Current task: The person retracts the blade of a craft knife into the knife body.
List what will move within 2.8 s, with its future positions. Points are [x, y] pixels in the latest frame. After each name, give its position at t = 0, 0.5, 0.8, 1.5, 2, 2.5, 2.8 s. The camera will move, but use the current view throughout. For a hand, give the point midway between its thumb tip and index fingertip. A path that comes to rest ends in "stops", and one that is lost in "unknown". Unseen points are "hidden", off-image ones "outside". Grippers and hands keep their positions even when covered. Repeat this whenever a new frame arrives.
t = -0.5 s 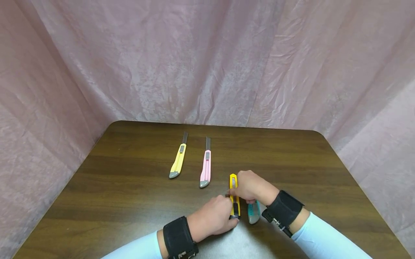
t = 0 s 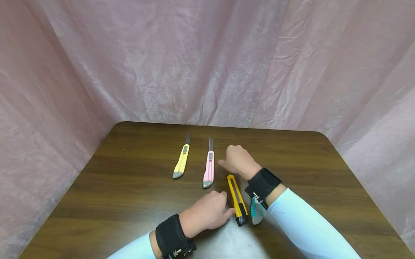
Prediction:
pink craft knife: [209, 168] [209, 168] [209, 168] [209, 168] [211, 168] [217, 165] [217, 158]
left hand: [229, 207] [239, 217] [236, 216] [226, 201] [208, 175] [210, 175] [215, 169]
right hand: [223, 165] [225, 176] [229, 176] [227, 169] [225, 163] [227, 162] [229, 159]

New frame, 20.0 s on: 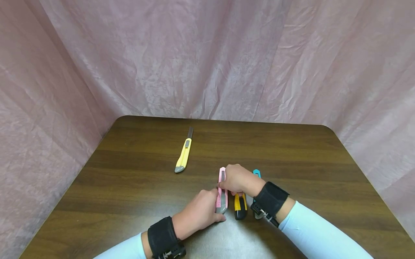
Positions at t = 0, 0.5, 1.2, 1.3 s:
left hand: [221, 209] [221, 209] [216, 202] [207, 188]
right hand: [221, 187] [222, 187] [227, 181] [228, 178]

